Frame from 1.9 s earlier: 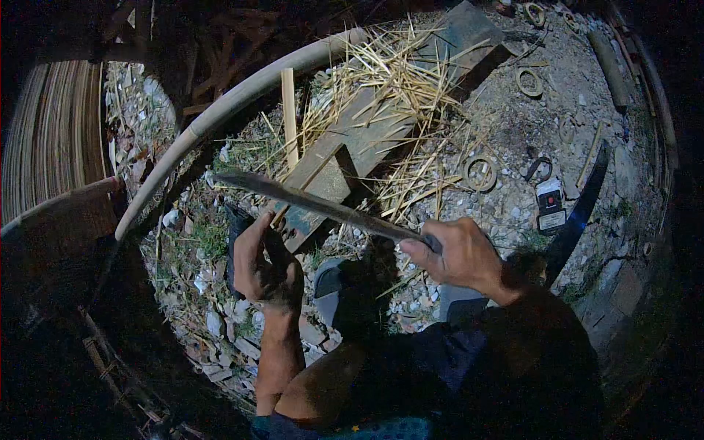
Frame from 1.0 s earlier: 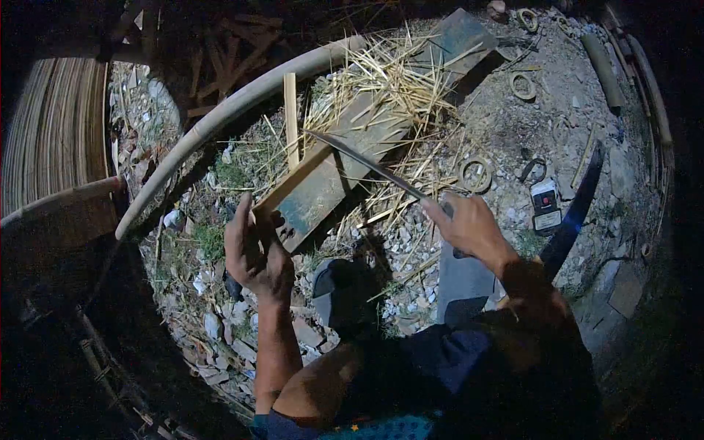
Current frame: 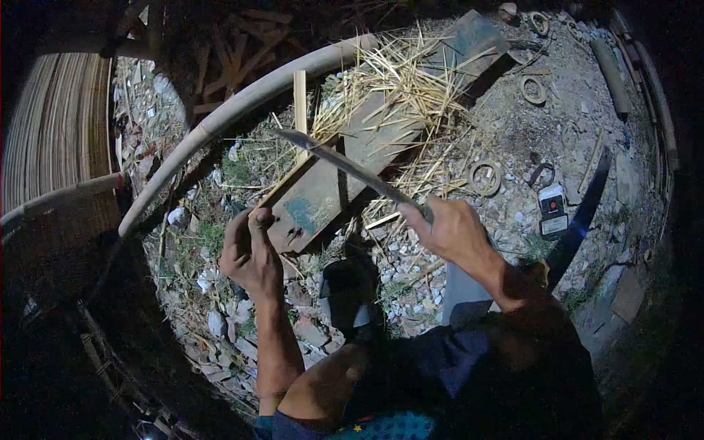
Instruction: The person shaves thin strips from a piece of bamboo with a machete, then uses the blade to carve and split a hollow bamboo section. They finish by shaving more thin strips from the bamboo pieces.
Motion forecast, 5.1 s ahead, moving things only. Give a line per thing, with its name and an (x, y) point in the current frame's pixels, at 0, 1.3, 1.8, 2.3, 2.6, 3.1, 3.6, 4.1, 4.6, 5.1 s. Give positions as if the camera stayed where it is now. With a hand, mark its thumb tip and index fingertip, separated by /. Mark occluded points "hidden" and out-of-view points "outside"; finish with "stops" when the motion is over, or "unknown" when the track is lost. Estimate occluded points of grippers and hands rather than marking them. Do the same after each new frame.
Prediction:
machete: (357, 173) (383, 178) (389, 181) (381, 173) (334, 187) (333, 184) (351, 169) (356, 159) (351, 170) (349, 207)
pale flat bamboo strip: (300, 112) (301, 115) (247, 176) (321, 182) (330, 186) (332, 183) (329, 184) (320, 184) (338, 192) (352, 191)
left hand: (254, 211)/(255, 208) (304, 160)/(281, 150) (221, 182)/(210, 178) (287, 194)/(282, 194) (303, 208)/(292, 204) (293, 215)/(284, 211) (284, 213)/(276, 206) (271, 213)/(268, 202) (310, 235)/(298, 224) (321, 244)/(312, 233)
right hand: (404, 211)/(432, 219) (428, 223)/(451, 229) (427, 231)/(448, 216) (436, 224)/(442, 224) (413, 242)/(422, 244) (398, 229)/(416, 236) (398, 207)/(418, 217) (402, 193)/(426, 205) (403, 204)/(429, 217) (410, 244)/(437, 247)

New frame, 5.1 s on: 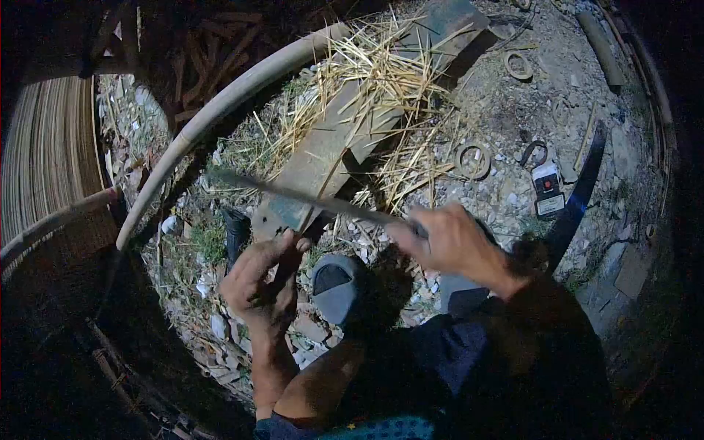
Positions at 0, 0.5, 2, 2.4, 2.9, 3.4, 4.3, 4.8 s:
machete: (324, 205) (316, 216) (291, 221) (344, 166) (375, 140) (388, 149) (372, 158) (309, 187)
pale flat bamboo strip: (322, 189) (312, 189) (292, 174) (282, 181) (285, 186) (282, 208) (300, 170) (303, 163)
left hand: (297, 246)/(286, 236) (272, 241)/(265, 233) (248, 222)/(240, 218) (246, 220)/(240, 217) (250, 232)/(253, 237) (312, 174)/(295, 152) (279, 202)/(276, 188) (272, 207)/(271, 195)
right hand: (390, 239)/(422, 239) (389, 235)/(423, 232) (365, 238)/(402, 236) (394, 203)/(425, 210) (433, 192)/(451, 203) (438, 195)/(452, 203) (424, 201)/(441, 211) (388, 228)/(413, 228)

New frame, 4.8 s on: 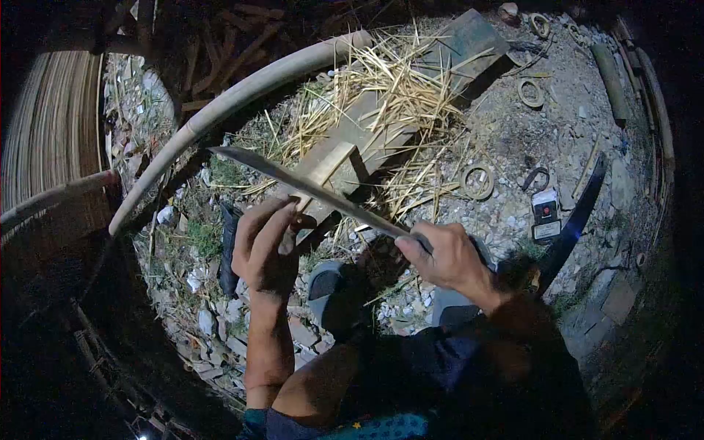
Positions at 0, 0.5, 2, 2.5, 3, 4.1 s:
machete: (321, 195) (345, 190) (376, 170) (339, 201) (334, 182) (378, 168)
pale flat bamboo strip: (323, 173) (315, 177) (317, 192) (311, 171) (294, 174) (320, 193)
left hand: (286, 214)/(289, 202) (278, 219)/(279, 219) (298, 236)/(292, 235) (274, 210)/(258, 209) (250, 207)/(244, 209) (257, 211)/(256, 195)
right hand: (397, 243)/(419, 245) (408, 226)/(430, 233) (417, 209)/(443, 215) (407, 238)/(435, 246) (395, 229)/(424, 233) (424, 213)/(449, 224)

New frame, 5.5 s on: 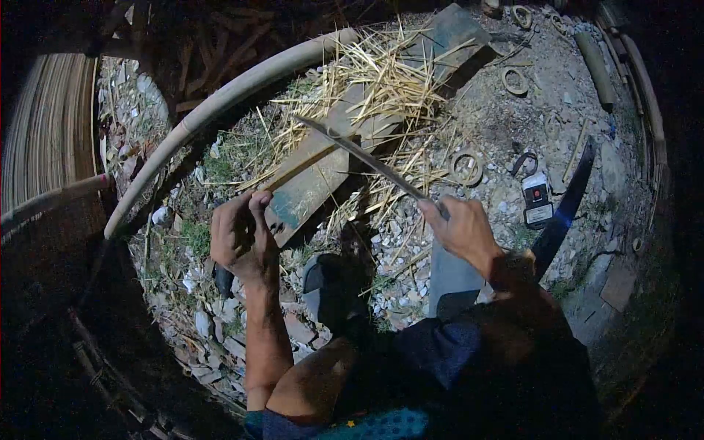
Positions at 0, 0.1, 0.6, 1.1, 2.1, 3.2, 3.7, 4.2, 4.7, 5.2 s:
machete: (372, 162) (365, 176) (397, 166) (395, 164) (425, 143) (419, 150) (411, 155) (458, 126) (473, 138) (473, 138)
pale flat bamboo strip: (300, 163) (306, 164) (187, 118) hidden hidden hidden hidden hidden hidden hidden
left hand: (254, 193)/(249, 192) (254, 194)/(250, 193) (141, 195)/(151, 193) (247, 187)/(236, 178) (299, 233)/(258, 185) (306, 240)/(263, 192) (304, 237)/(265, 192) (224, 249)/(195, 231) (166, 289)/(118, 245) (191, 281)/(168, 246)
right hand: (424, 206)/(446, 214) (426, 214)/(446, 222) (424, 224)/(447, 200) (426, 225)/(450, 212) (437, 212)/(455, 208) (441, 214)/(459, 204) (441, 213)/(460, 201) (498, 187)/(514, 178) (606, 110)/(611, 110) (604, 98)/(613, 100)

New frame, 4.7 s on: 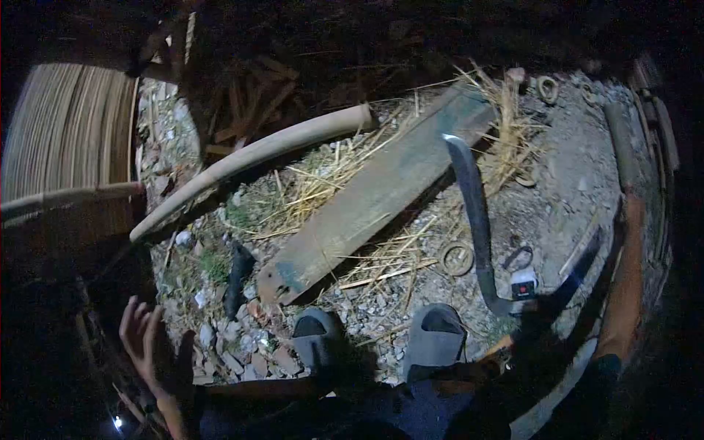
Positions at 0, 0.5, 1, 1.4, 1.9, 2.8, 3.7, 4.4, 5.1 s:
machete: (476, 214) (476, 214) (476, 214) (484, 188) (493, 189) (393, 168) (451, 141) (380, 143) (382, 135)
hollow bamboo section: (621, 145) (620, 140) (516, 279) (341, 206) (349, 208) (337, 233) (304, 229) (331, 224) (333, 219)
left hand: (181, 333)/(151, 303) (200, 328)/(186, 305) (420, 245)/(407, 159) (347, 236)/(329, 186) (353, 234)/(332, 183) (299, 302)/(214, 213) (328, 235)/(289, 195) (335, 240)/(319, 204) (339, 232)/(319, 198)
right hand: (626, 188)/(632, 186) (625, 175)/(634, 177) (575, 236)/(658, 185) (450, 266)/(489, 235) (467, 299)/(480, 289) (390, 289)/(400, 296) (430, 307)/(418, 311) (364, 313)/(376, 315) (366, 307)/(378, 310)

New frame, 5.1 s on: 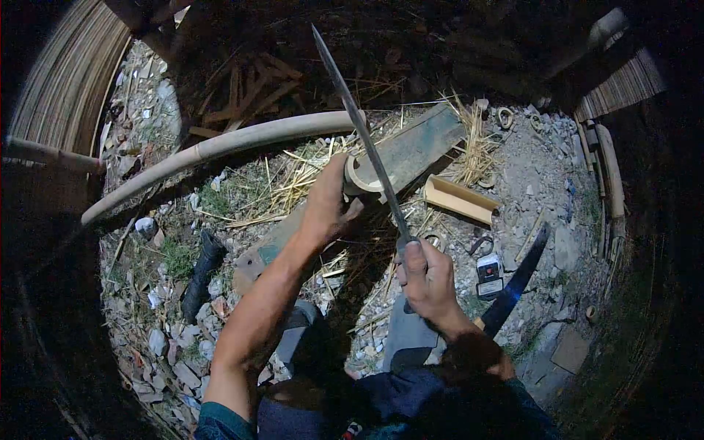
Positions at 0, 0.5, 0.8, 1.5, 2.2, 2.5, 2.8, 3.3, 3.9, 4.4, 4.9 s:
machete: (366, 141) (366, 134) (365, 132) (364, 191) (369, 134) (365, 137) (360, 136) (354, 167) (386, 183) (379, 179) (368, 151)
hollow bamboo section: (362, 179) (360, 178) (361, 170) (349, 187) (360, 181) (366, 183) (364, 184) (339, 174) (305, 202) (328, 190) (362, 193)
left hand: (355, 199)/(350, 161) (362, 205)/(348, 159) (367, 198)/(316, 121) (332, 174)/(345, 124) (358, 193)/(361, 179) (363, 193)/(367, 179) (361, 196)/(367, 182) (318, 152)/(278, 86) (273, 225)/(266, 208) (343, 208)/(333, 158) (367, 207)/(361, 152)
right hand: (404, 245)/(401, 259) (400, 241)/(404, 253) (402, 228)/(399, 241) (389, 248)/(393, 255) (411, 237)/(410, 249) (410, 235)/(407, 253) (402, 235)/(403, 248) (384, 238)/(396, 238) (408, 241)/(410, 252) (409, 252)/(409, 265) (409, 255)/(405, 267)

